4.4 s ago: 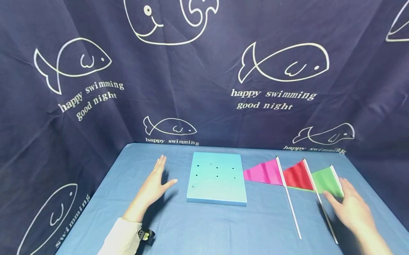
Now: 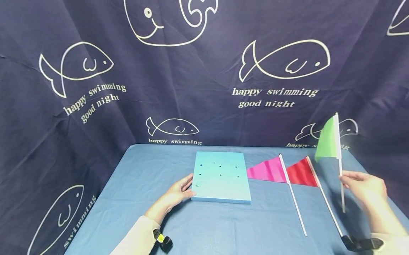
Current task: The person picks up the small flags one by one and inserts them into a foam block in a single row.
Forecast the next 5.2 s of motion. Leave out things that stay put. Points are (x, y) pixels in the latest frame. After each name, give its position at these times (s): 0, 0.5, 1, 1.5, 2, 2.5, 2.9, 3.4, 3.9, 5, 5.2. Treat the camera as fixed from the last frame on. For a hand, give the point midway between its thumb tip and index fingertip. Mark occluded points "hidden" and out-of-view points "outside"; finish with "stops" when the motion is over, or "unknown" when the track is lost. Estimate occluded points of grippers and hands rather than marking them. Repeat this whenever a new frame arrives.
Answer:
small green flag: hidden hidden (310, 127) (295, 123) (279, 123) (268, 123) (257, 124) (246, 123) (239, 123) (221, 120) (217, 119)

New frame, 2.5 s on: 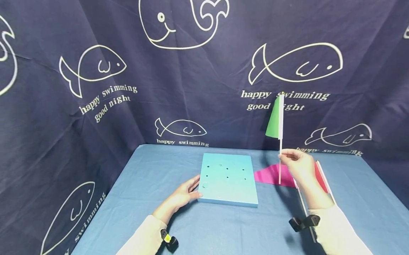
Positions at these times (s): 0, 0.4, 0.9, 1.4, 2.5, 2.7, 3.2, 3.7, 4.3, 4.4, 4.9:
small green flag: (277, 126) (266, 127) (254, 125) (247, 125) (229, 122) (226, 121) (219, 122) (215, 123) (212, 125) (211, 125) (209, 127)
right hand: (285, 154) (274, 154) (261, 151) (252, 151) (235, 147) (232, 146) (225, 147) (218, 147) (214, 149) stops

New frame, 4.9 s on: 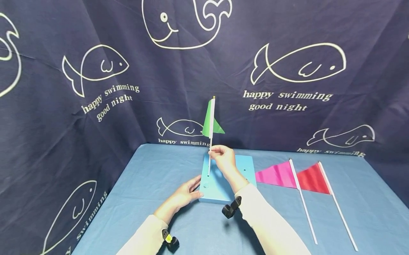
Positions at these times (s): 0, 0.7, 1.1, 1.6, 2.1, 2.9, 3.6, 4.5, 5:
right hand: (213, 151) (212, 153) (212, 154) (212, 155) (212, 155) (219, 151) (233, 152) (260, 161) (276, 166)

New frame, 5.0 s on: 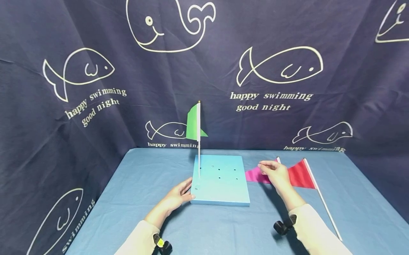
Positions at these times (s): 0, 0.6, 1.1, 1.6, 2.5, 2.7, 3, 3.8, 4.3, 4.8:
right hand: (264, 164) (278, 169) (293, 172) (310, 179) (329, 194) (331, 195) stops

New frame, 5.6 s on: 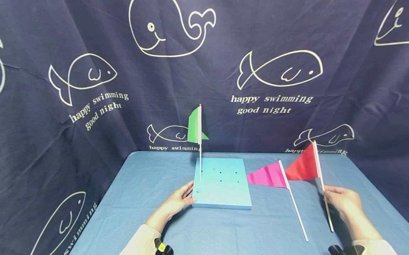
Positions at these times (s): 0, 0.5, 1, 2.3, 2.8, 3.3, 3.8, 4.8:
small red flag: (310, 168) (309, 157) hidden (276, 130) (268, 123) (257, 124) (245, 123) (233, 129)
right hand: (329, 191) (318, 182) unknown

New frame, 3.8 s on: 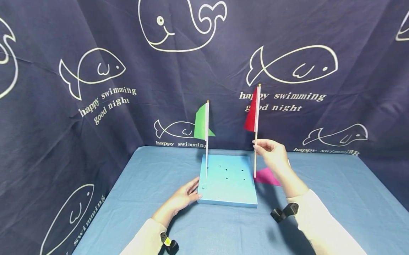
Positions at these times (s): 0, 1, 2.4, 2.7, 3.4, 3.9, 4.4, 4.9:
small red flag: (254, 120) (240, 126) (232, 130) stops
right hand: (258, 144) (240, 148) (230, 154) (229, 154) (230, 154) (230, 155) (230, 156) (237, 157)

